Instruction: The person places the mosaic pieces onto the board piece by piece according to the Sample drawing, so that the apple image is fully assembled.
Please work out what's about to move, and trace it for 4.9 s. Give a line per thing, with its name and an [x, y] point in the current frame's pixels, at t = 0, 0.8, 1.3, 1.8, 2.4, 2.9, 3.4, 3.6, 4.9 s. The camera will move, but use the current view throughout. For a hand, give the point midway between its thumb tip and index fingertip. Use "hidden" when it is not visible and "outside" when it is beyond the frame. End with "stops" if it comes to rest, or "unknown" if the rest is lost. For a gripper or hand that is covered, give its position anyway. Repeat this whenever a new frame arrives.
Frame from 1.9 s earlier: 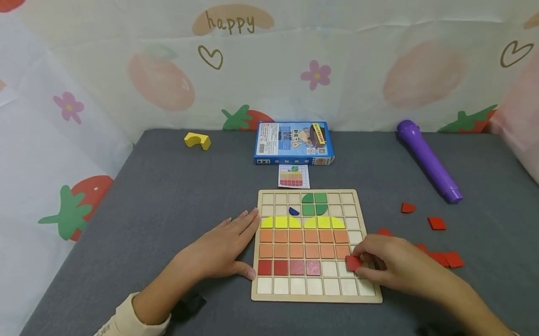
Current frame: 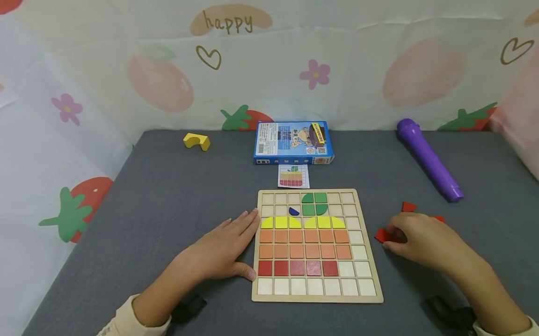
red square mosaic tile: [382, 235] [371, 247] [349, 266] stops
red quarter-circle mosaic tile: [408, 207] [408, 207] [408, 207] [408, 207] [408, 207] [408, 207] [398, 217] [399, 219] [394, 222]
right hand: [375, 239] [364, 245] [344, 260] [343, 263] [342, 261] [391, 209] [383, 220] stops

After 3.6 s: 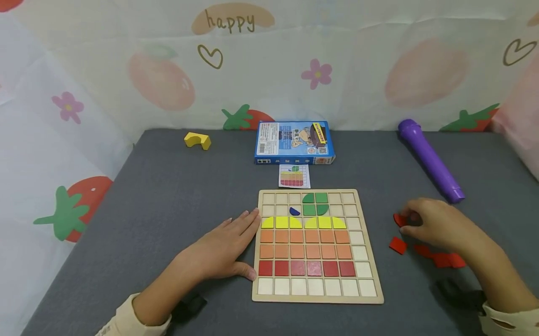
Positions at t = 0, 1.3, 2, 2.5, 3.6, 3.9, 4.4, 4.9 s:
red quarter-circle mosaic tile: [400, 219] [395, 222] [362, 237] [328, 264] [269, 286] stops
right hand: [389, 223] [386, 224] [357, 237] [326, 262] [274, 279] [269, 278] [279, 282] [368, 248]

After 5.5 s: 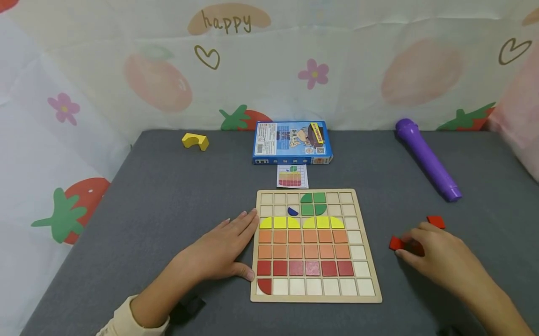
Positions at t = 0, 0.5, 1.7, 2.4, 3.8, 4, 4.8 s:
red square mosaic tile: [396, 244] [389, 246] [347, 255] [310, 268] [280, 287] stops
right hand: [387, 246] [380, 246] [343, 253] [307, 265] [293, 280] [331, 269] [425, 251]

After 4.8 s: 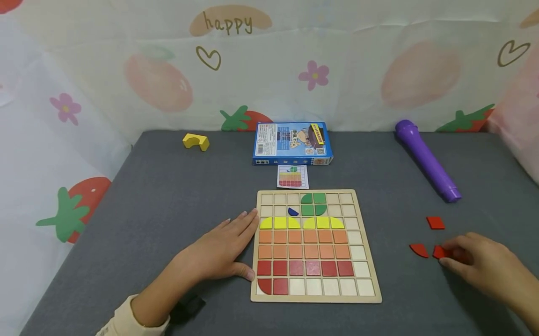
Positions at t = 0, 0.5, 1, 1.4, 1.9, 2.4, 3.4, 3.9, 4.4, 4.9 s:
red square mosaic tile: [440, 252] [420, 253] [385, 259] [362, 263] [324, 276] [296, 284] stops
right hand: [425, 252] [406, 254] [373, 258] [351, 262] [318, 274] [294, 278] [294, 281] [326, 261] [437, 248] [434, 249]

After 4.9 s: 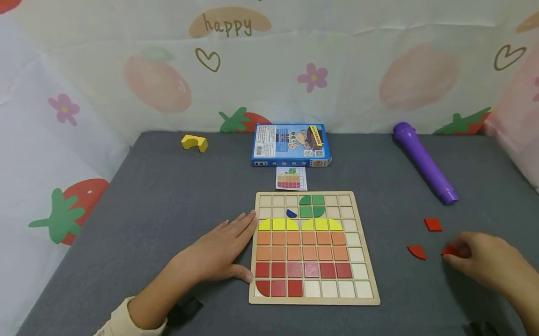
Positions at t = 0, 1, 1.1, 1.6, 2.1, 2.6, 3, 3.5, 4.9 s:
red square mosaic tile: [450, 251] [393, 257] [383, 258] [348, 271] [313, 288] stops
red square mosaic tile: [433, 225] [433, 225] [433, 225] [433, 225] [433, 225] [433, 225] [433, 225] [433, 221] [382, 240]
right hand: [432, 251] [378, 256] [369, 257] [340, 267] [308, 283] [306, 288] [343, 255] [411, 221] [364, 239]

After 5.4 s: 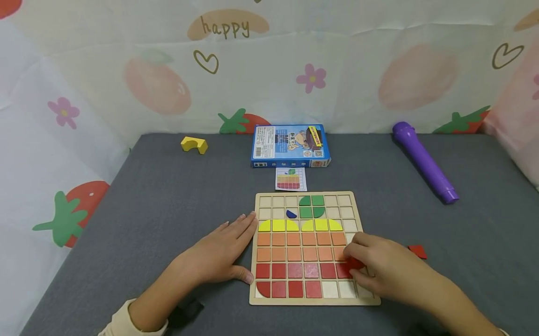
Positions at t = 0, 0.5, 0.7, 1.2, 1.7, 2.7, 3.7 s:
red square mosaic tile: [355, 264] [327, 289] stops
red quarter-circle mosaic tile: [419, 251] [419, 251] [419, 251] [415, 256] [412, 261] [406, 265] [347, 289]
right hand: [339, 261] [316, 285] [316, 284] [388, 248] [400, 255] [388, 262] [336, 285]

